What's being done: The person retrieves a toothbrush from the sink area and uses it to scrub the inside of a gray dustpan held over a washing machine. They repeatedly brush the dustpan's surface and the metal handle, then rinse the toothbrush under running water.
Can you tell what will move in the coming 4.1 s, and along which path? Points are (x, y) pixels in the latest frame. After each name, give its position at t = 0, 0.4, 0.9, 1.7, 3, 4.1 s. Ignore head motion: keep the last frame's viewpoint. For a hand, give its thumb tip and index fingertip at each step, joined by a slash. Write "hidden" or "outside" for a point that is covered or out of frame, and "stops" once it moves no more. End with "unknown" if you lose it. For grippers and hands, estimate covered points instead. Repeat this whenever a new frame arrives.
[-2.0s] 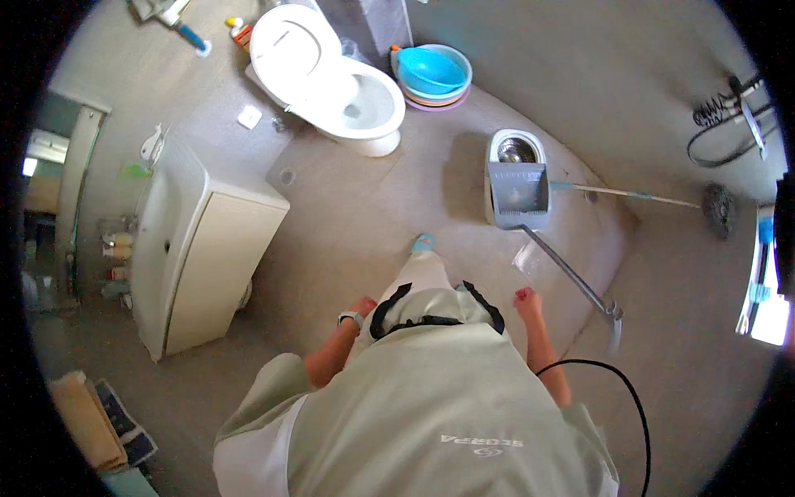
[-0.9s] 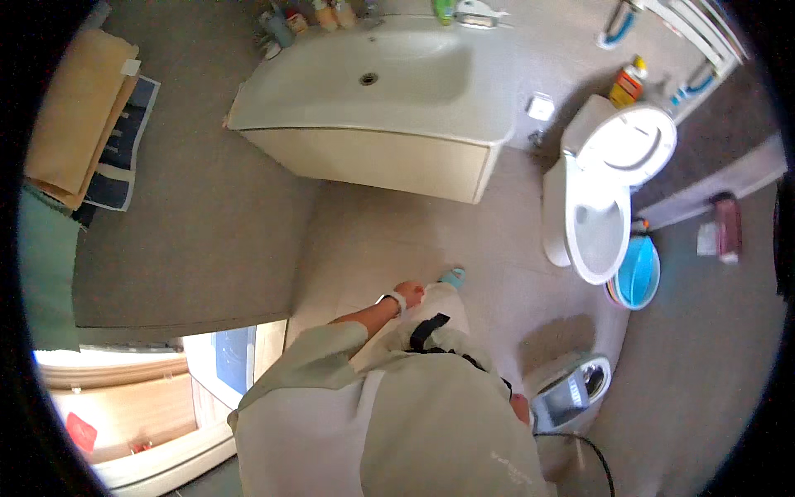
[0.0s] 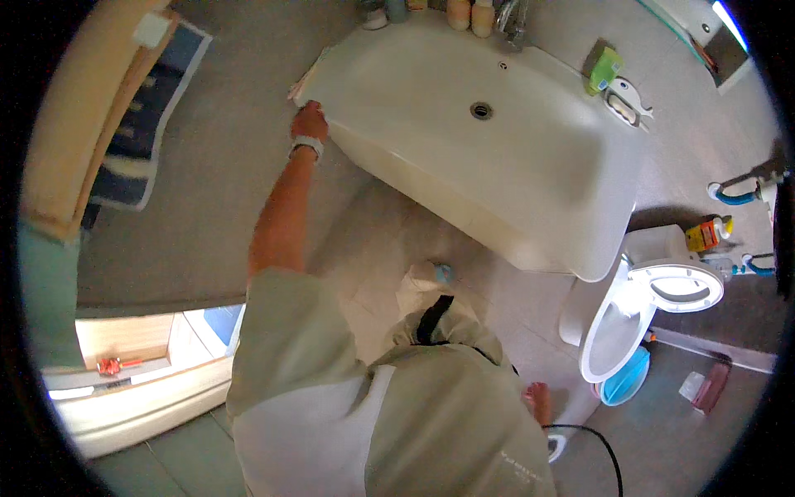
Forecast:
white toothbrush: (299, 84) (300, 71) (304, 72) (319, 74) outside (513, 474)
left hand: (309, 114)/(307, 109) (294, 95)/(289, 88) (297, 93)/(297, 86) (311, 90)/(308, 87) (551, 472)/(542, 474) (544, 486)/(531, 488)
right hand: (529, 374)/(527, 375) (501, 314)/(501, 314) (493, 348)/(489, 349) (486, 343)/(486, 343) (493, 481)/(498, 471) (489, 463)/(498, 463)

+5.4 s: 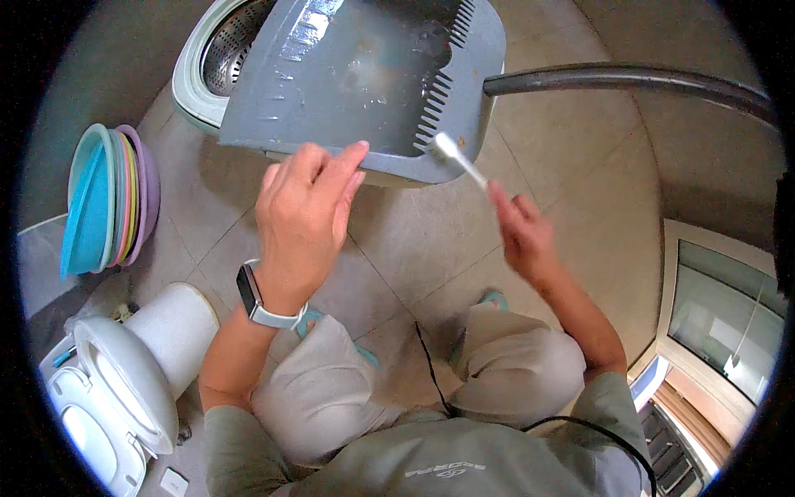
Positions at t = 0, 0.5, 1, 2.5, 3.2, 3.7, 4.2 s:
white toothbrush: (472, 170) (486, 157) (484, 100) (511, 172) (446, 187) (450, 168) (395, 71)
left hand: (354, 179)/(359, 148) (351, 167)/(356, 145) (346, 168)/(352, 145) (339, 166)/(353, 140) (279, 179)/(286, 157) (287, 189)/(292, 173) (266, 219)/(262, 207)
right hand: (503, 217)/(490, 181) (508, 207)/(503, 168) (504, 160)/(502, 109) (511, 218)/(518, 184) (477, 230)/(462, 200) (488, 216)/(473, 178) (443, 62)/(422, 59)

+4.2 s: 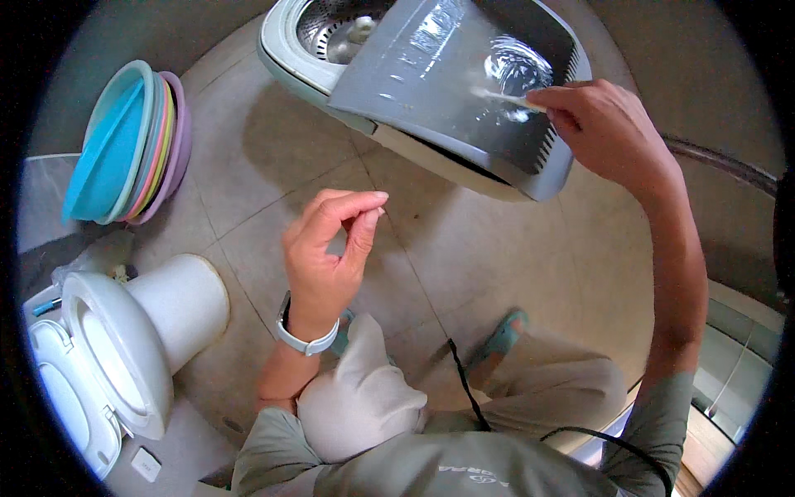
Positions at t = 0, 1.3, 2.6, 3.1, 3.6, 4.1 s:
white toothbrush: (517, 101) outside (412, 115) (437, 131) (478, 162) (450, 171)
left hand: (374, 207)/(378, 193) (368, 228)/(372, 216) (364, 225)/(367, 213) (366, 226)/(371, 216) (374, 230)/(377, 219) (388, 236)/(392, 226)
right hand: (562, 107)/(541, 98) (541, 14)/outside (505, 127)/(449, 110) (527, 156)/(478, 128) (538, 204)/(511, 172) (517, 215)/(493, 184)

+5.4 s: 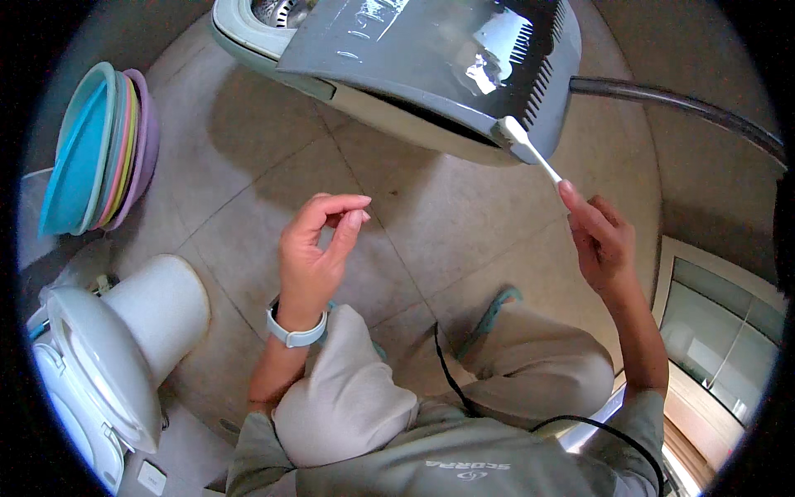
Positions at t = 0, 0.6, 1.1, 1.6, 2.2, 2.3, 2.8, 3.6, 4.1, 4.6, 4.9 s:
white toothbrush: (543, 163) (546, 169) (541, 172) (464, 121) (508, 68) (499, 72) (553, 150) (523, 137) (548, 163) (551, 166) (543, 158)
left hand: (356, 210)/(361, 197) (387, 149)/(432, 117) (382, 147)/(426, 114) (323, 196)/(360, 156) (325, 216)/(337, 194) (319, 220)/(330, 198) (387, 247)/(415, 234) (472, 215)/(508, 204) (430, 204)/(463, 187) (399, 207)/(423, 193) (401, 209)/(427, 196)
right hand: (570, 213)/(557, 174) (576, 227)/(567, 193) (570, 229)/(563, 191) (531, 191)/(500, 145) (556, 97)/(527, 64) (564, 115)/(536, 84) (568, 201)/(571, 171) (553, 193)/(555, 159) (561, 210)/(563, 182) (567, 217)/(573, 181) (569, 202)/(566, 169)

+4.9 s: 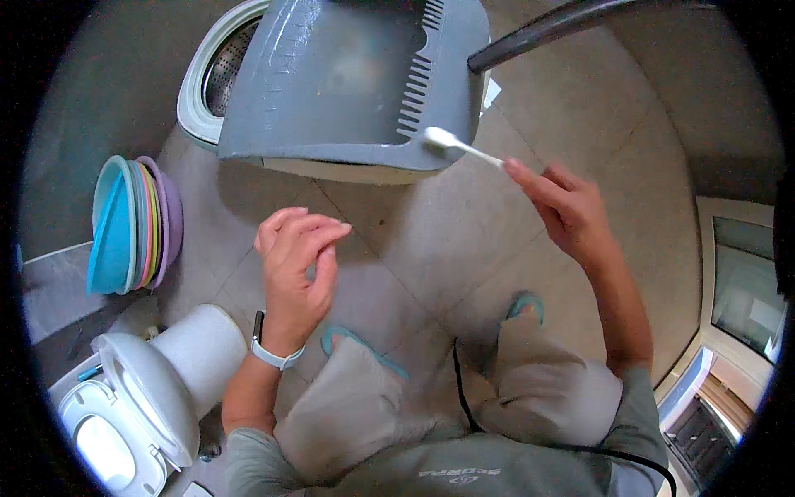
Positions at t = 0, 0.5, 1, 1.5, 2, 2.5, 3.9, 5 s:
white toothbrush: (476, 152) (462, 130) (461, 118) (482, 105) (463, 88) (474, 70) (372, 67) (298, 72)
left hand: (326, 243)/(343, 227) (325, 243)/(342, 227) (322, 246)/(337, 232) (318, 244)/(331, 229) (318, 244)/(332, 231) (327, 244)/(340, 231) (291, 224)/(305, 197) (253, 95)/(283, 78)
right hand: (530, 191)/(500, 156) (526, 180)/(503, 143) (522, 162)/(494, 131) (533, 155)/(513, 118) (519, 135)/(495, 103) (529, 136)/(508, 97) (424, 97)/(414, 82) (418, 357)/(414, 335)

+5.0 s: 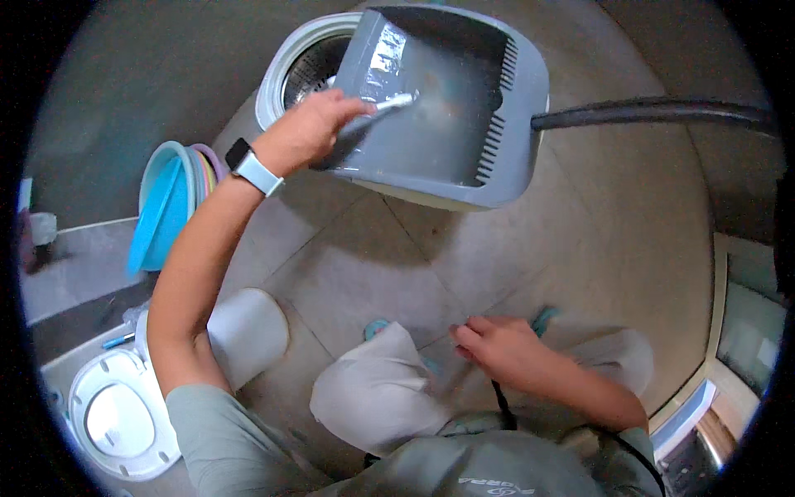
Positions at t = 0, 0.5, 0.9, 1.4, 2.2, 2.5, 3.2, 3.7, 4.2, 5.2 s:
white toothbrush: (380, 106) (408, 111) (361, 30) (380, 27) (388, 72) (392, 93) (382, 63) (371, 128) (332, 98) (378, 113)
left hand: (338, 120)/(367, 109) (373, 105)/(400, 107) (332, 45)/(356, 31) (351, 37)/(374, 25) (366, 92)/(401, 88) (356, 93)/(381, 88) (351, 80)/(373, 70) (321, 127)/(352, 117) (299, 108)/(326, 95) (341, 113)/(368, 108)
right hand: (459, 351)/(458, 333) (445, 315)/(446, 297) (492, 316)/(488, 287) (493, 310)/(491, 281) (497, 336)/(495, 305) (489, 337)/(491, 307) (490, 342)/(492, 312) (489, 345)/(491, 312) (490, 347)/(493, 312) (488, 345)/(483, 310)

